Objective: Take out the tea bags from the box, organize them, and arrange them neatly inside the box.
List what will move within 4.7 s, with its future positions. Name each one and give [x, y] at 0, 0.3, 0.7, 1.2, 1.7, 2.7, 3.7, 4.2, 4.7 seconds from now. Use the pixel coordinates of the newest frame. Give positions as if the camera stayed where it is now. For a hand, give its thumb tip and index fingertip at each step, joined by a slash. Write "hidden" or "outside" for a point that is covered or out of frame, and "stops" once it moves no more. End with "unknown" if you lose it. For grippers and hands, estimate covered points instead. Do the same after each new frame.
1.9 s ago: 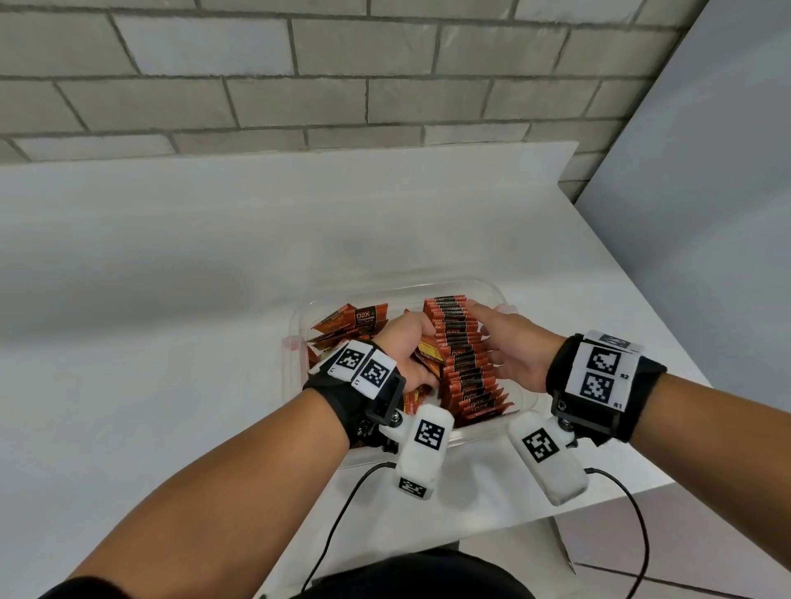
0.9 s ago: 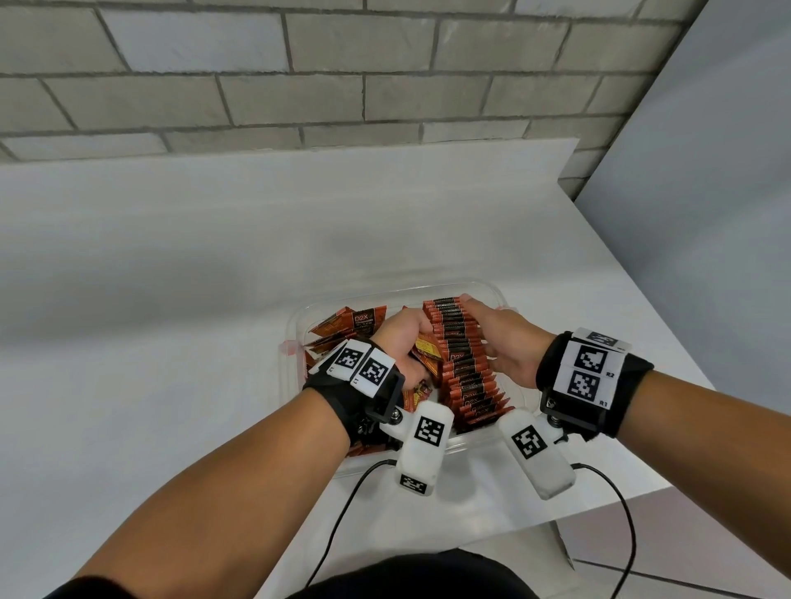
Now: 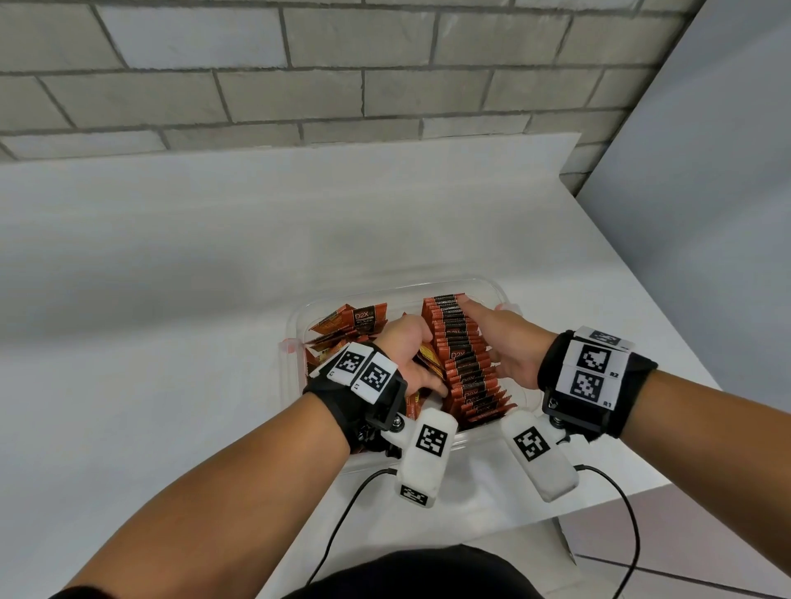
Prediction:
stack of orange sachets: hidden hidden hidden hidden hidden [256, 377] [258, 383] [232, 377] [215, 363]
small bunch of orange sachets: hidden hidden hidden hidden hidden [351, 419] [351, 416] [378, 394] [393, 357]
pile of loose orange sachets: [350, 338] [350, 338] [346, 332] [322, 396] stops
left hand: [433, 346]/[439, 340] [433, 346]/[439, 339] [419, 328]/[427, 321] [429, 333]/[447, 323] [423, 325]/[433, 315] [281, 355]/[286, 336] [279, 358]/[283, 334] [258, 354]/[260, 334] [248, 350]/[244, 328]
right hand: [459, 297]/[471, 317] [459, 293]/[477, 313] [459, 286]/[454, 320] [457, 284]/[446, 321] [455, 285]/[450, 320] [358, 397]/[381, 388] [347, 420]/[338, 384] [392, 376]/[375, 345] [395, 346]/[377, 316]

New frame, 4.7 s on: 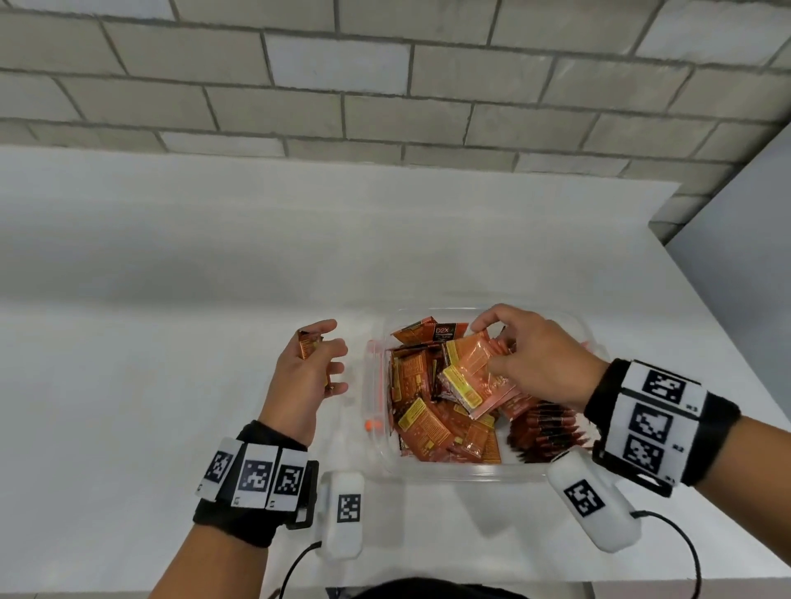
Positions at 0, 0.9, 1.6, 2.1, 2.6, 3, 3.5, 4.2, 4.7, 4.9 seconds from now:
stack of orange sachets: [311, 348] [420, 312] [359, 319] [360, 321] [360, 322] [361, 323] [361, 322] [361, 322] [360, 322] [380, 315]
small bunch of orange sachets: [477, 374] [436, 315] hidden hidden hidden hidden hidden hidden hidden hidden
left hand: [342, 342]/[340, 321] [451, 317]/[463, 295] [368, 320]/[378, 290] [369, 326]/[378, 293] [369, 325]/[377, 297] [367, 326]/[379, 300] [366, 324]/[378, 303] [366, 325]/[379, 301] [367, 324]/[379, 302] [398, 327]/[404, 294]
right hand: [481, 363]/[467, 332] [437, 302]/[427, 257] [446, 326]/[466, 357] [419, 363]/[434, 376] [449, 379]/[454, 376] [447, 350]/[442, 345] [452, 367]/[454, 367] [449, 383]/[440, 376] [434, 348]/[445, 337] [426, 305]/[433, 305]

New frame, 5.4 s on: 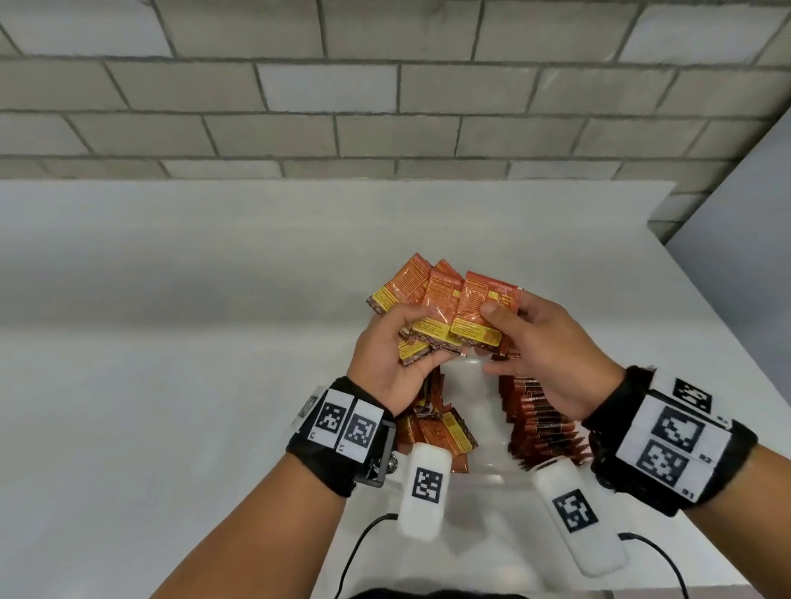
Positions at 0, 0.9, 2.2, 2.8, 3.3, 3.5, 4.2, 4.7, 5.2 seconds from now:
stack of orange sachets: [440, 308] [470, 321] [482, 323] [488, 317] [487, 334] [484, 337] [473, 339] [446, 354] [418, 340]
orange and black sachet: hidden hidden hidden hidden hidden hidden hidden [486, 335] [456, 340]
left hand: [437, 312]/[441, 296] [470, 334]/[453, 277] [456, 313]/[465, 295] [506, 314]/[517, 290] [508, 324]/[512, 318] [514, 318]/[516, 316] [485, 325]/[499, 315] [479, 331]/[493, 321] [446, 332]/[457, 298]
right hand: [481, 299]/[469, 289] [501, 325]/[495, 310] [520, 321]/[503, 303] [487, 318]/[468, 293] [469, 390]/[466, 255] [466, 386]/[461, 261] [453, 389]/[444, 277] [490, 333]/[485, 287] [496, 367]/[470, 348]

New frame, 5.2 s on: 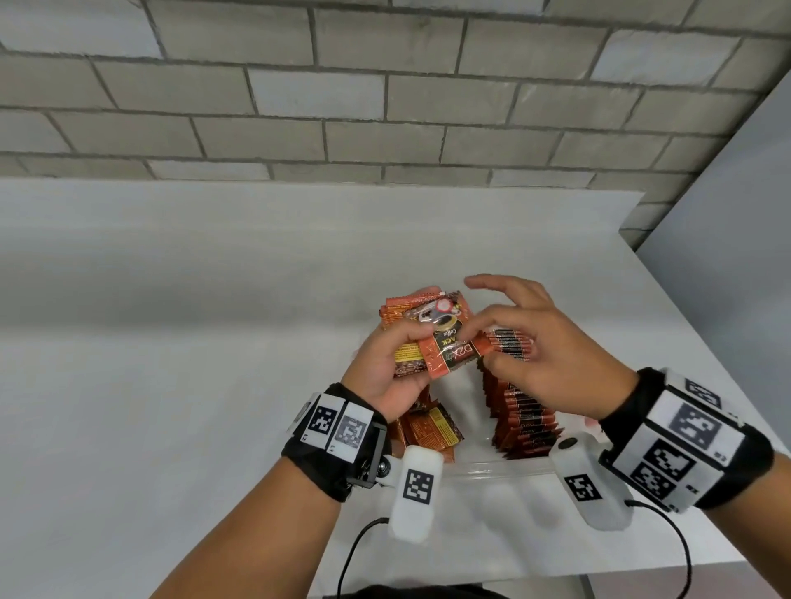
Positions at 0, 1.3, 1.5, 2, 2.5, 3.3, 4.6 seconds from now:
stack of orange sachets: [407, 335] [365, 340] [364, 344] [366, 343] [363, 343] [393, 347] [383, 329]
orange and black sachet: [442, 333] [460, 347] [455, 352] [455, 353] [448, 348] hidden [451, 345]
orange and black sachet: hidden hidden hidden hidden hidden [420, 342] [445, 301]
left hand: [433, 326]/[443, 295] [380, 318]/[381, 312] [379, 321]/[382, 316] [379, 322]/[383, 316] [379, 322]/[384, 318] [419, 336]/[421, 305] [407, 314]/[404, 286]
right hand: [481, 358]/[456, 340] [472, 329]/[462, 327] [474, 333]/[467, 335] [477, 331]/[467, 334] [474, 319]/[468, 331] [425, 337]/[420, 309] [464, 300]/[467, 295]

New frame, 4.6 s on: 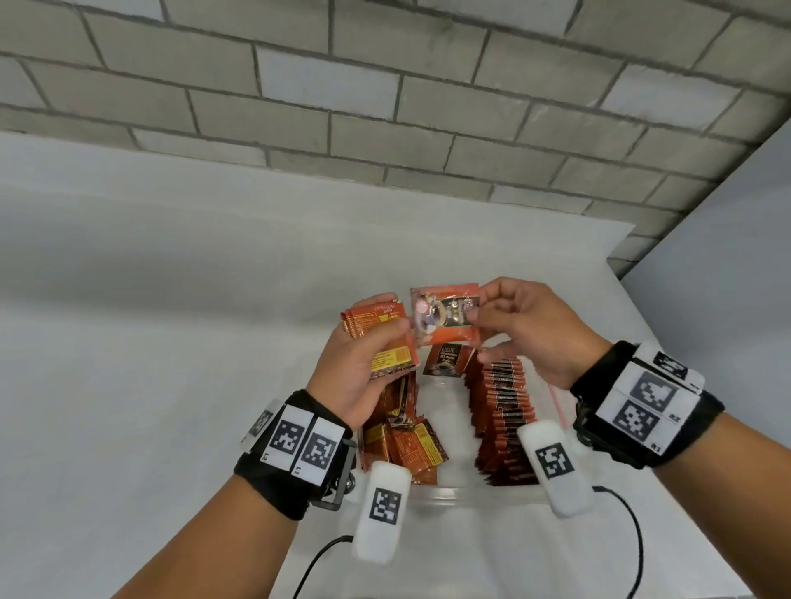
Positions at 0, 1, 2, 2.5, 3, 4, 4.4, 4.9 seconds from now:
stack of orange sachets: [381, 338] [352, 349] [402, 369] [411, 347] [410, 351] [360, 354] stops
orange and black sachet: [446, 315] [442, 362] hidden hidden hidden hidden hidden hidden
orange and black sachet: hidden hidden [423, 373] [452, 368] [459, 360] [442, 362] stops
left hand: [408, 326]/[406, 295] [364, 325]/[371, 311] [435, 380]/[433, 332] [441, 338]/[448, 315] [448, 350]/[449, 316] [373, 328]/[379, 322] stops
right hand: [466, 316]/[469, 311] [461, 338]/[460, 351] [445, 381]/[438, 339] [464, 397]/[471, 379] [475, 353]/[467, 332] [457, 354]/[456, 351] [462, 344]/[464, 354] [456, 345]/[462, 349]

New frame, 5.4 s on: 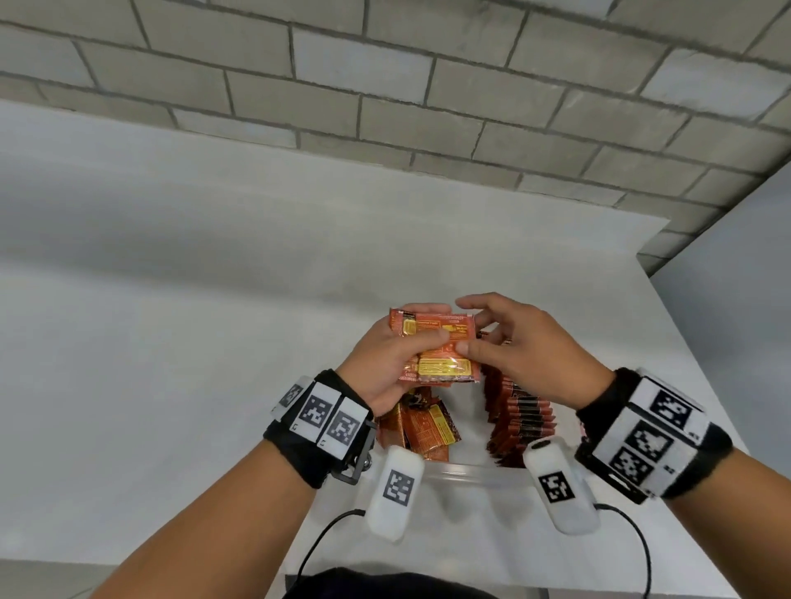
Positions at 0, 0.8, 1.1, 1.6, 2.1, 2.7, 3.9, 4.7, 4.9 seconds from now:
stack of orange sachets: [418, 345] [425, 330] [423, 330] [384, 335] [381, 334] [382, 335] [383, 336] [406, 327] [409, 329]
orange and black sachet: [445, 346] [473, 330] [477, 324] [475, 353] [458, 347] [460, 348] [466, 348] hidden hidden
left hand: [452, 332]/[451, 309] [459, 322]/[460, 288] [457, 331]/[453, 289] [400, 311]/[404, 295] [395, 311]/[399, 297] [392, 311]/[398, 297] [384, 318]/[398, 300] [436, 322]/[446, 288] [443, 329]/[451, 291]
right hand: [453, 344]/[448, 307] [491, 336]/[488, 312] [481, 335]/[480, 319] [489, 348]/[489, 345] [471, 348]/[483, 344] [481, 332]/[484, 337] [478, 334]/[494, 321] [456, 375]/[465, 358] [482, 337]/[481, 318]

